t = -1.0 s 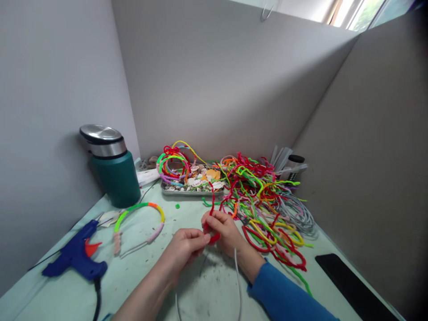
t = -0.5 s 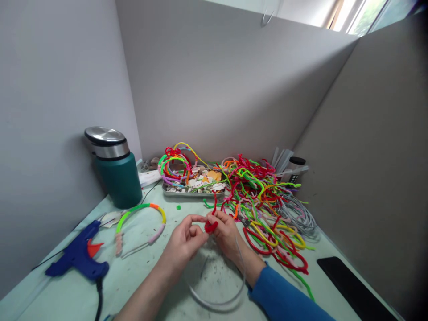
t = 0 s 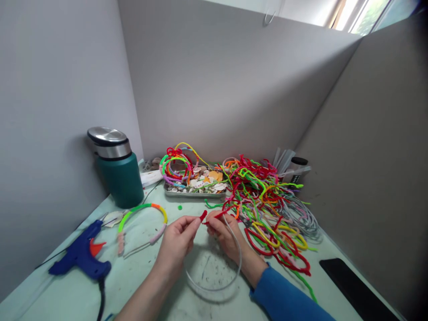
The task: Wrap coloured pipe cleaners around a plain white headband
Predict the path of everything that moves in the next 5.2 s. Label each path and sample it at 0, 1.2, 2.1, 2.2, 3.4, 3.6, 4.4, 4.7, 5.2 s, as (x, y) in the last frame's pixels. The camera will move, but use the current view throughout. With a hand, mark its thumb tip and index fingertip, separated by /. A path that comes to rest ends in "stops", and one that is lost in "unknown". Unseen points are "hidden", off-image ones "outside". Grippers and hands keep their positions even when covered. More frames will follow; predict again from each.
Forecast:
white headband: (214, 289) (212, 317) outside outside (207, 301) (207, 301) (209, 297) (204, 293) (207, 288)
red pipe cleaner: (204, 218) (210, 220) (213, 233) (214, 233) (204, 220) (204, 221) (202, 214) (201, 217) (201, 219)
left hand: (203, 218)/(201, 224) (211, 235)/(208, 247) (212, 240)/(215, 250) (213, 240)/(216, 248) (202, 224)/(205, 222) (203, 225)/(206, 224) (199, 219)/(199, 219) (200, 218)/(201, 221) (200, 220)/(201, 223)
right hand: (210, 220)/(210, 226) (205, 225)/(206, 232) (206, 223)/(209, 230) (207, 223)/(209, 229) (208, 225)/(206, 221) (209, 221)/(208, 222) (203, 224)/(198, 222) (208, 218)/(204, 222) (205, 223)/(207, 232)

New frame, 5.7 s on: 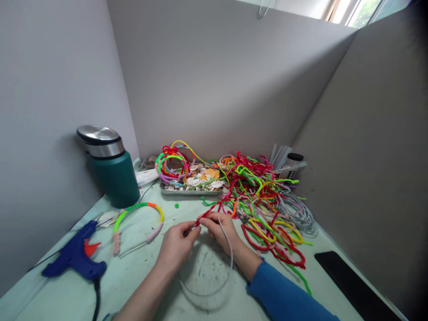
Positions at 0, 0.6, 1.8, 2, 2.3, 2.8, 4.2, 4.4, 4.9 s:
white headband: (205, 294) (201, 311) (210, 294) (210, 291) (207, 285) (200, 283) (201, 297) (198, 299) (200, 317)
left hand: (200, 226)/(203, 225) (204, 221)/(202, 233) (203, 223)/(203, 223) (203, 223)/(202, 220) (196, 218)/(197, 219) (194, 217)/(192, 225) (201, 222)/(196, 236) (201, 219)/(195, 236) (200, 221)/(199, 234)
right hand: (200, 220)/(199, 225) (209, 210)/(201, 214) (201, 219)/(203, 225) (202, 219)/(203, 225) (202, 219)/(203, 226) (199, 226)/(197, 223) (205, 217)/(202, 215) (204, 218)/(202, 218) (205, 222)/(202, 223)

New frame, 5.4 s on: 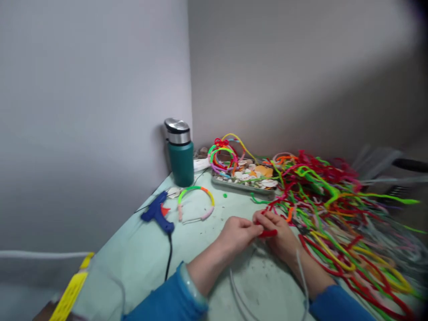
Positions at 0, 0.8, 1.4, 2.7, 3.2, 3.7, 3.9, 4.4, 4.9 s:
white headband: (244, 308) (269, 287) (260, 271) (260, 280) (256, 276) (252, 280) (255, 287) (265, 287) (260, 283)
red pipe cleaner: (267, 233) (258, 211) (250, 207) (256, 215) (252, 211) (253, 215) (254, 216) (253, 213) (252, 212)
left hand: (264, 227)/(257, 241) (255, 215)/(256, 213) (251, 210)/(248, 215) (248, 218)/(253, 217) (249, 213)/(247, 226) (252, 211)/(245, 226) (255, 211)/(247, 227) (252, 209)/(248, 220) (249, 210)/(243, 215)

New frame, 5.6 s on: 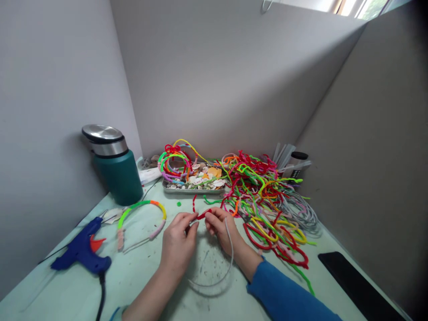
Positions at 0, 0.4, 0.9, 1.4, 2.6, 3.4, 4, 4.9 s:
white headband: (209, 285) (209, 283) (202, 282) (193, 266) (206, 284) (202, 315) (209, 317) (205, 285)
red pipe cleaner: (202, 215) (201, 214) (198, 209) (196, 210) (200, 215) (213, 232) (215, 228) (202, 212)
left hand: (197, 222)/(202, 215) (196, 219)/(201, 217) (196, 214)/(196, 214) (196, 214)/(196, 221) (196, 221)/(200, 227) (214, 230)/(206, 244) (211, 229)/(211, 235) (199, 215)/(197, 219)

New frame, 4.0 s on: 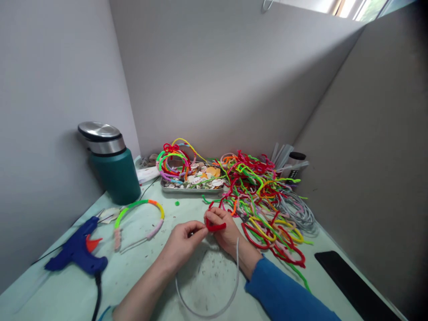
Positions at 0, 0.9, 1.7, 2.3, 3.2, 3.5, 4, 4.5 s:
white headband: (207, 317) (203, 285) (197, 284) (196, 290) (206, 295) (204, 296) (209, 293) (205, 302)
red pipe cleaner: (213, 227) (200, 211) (200, 215) (202, 216) (206, 216) (205, 217) (206, 216) (204, 222)
left hand: (209, 229)/(210, 235) (197, 214)/(196, 219) (197, 216)/(196, 224) (198, 218)/(196, 226) (202, 221)/(203, 226) (198, 216)/(191, 235) (200, 215)/(194, 233) (199, 219)/(193, 232)
right hand: (207, 213)/(209, 220) (202, 218)/(203, 221) (199, 224)/(199, 220) (200, 224)/(199, 222) (200, 221)/(202, 221) (198, 222)/(200, 223) (200, 221)/(202, 222) (205, 218)/(200, 217)

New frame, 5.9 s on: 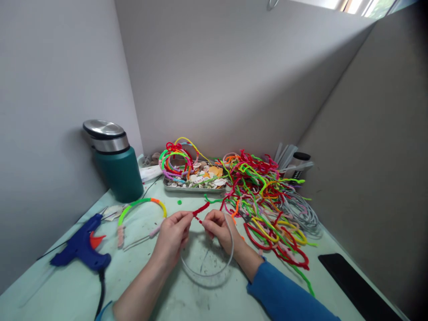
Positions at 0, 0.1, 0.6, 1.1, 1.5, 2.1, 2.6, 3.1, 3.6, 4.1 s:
white headband: (207, 277) (207, 277) (206, 279) (207, 286) (208, 296) (212, 299) (207, 298) (212, 309) (210, 287) (209, 282)
red pipe cleaner: (200, 210) (200, 211) (200, 212) (203, 215) (206, 218) (213, 220) (208, 221) (214, 228) (211, 219) (205, 214)
left hand: (195, 213)/(193, 218) (195, 213)/(192, 221) (196, 214)/(190, 224) (199, 216)/(192, 226) (202, 218)/(197, 228) (204, 223)/(205, 232) (203, 216)/(197, 231) (207, 222)/(198, 237) (203, 220)/(200, 218) (199, 215)/(198, 218)
right hand: (203, 222)/(206, 226) (204, 220)/(206, 226) (202, 222)/(200, 221) (199, 225)/(201, 223) (200, 227)/(203, 221) (201, 223)/(204, 221) (205, 224)/(200, 218) (205, 217)/(204, 217) (205, 217)/(206, 220) (204, 218)/(202, 223)

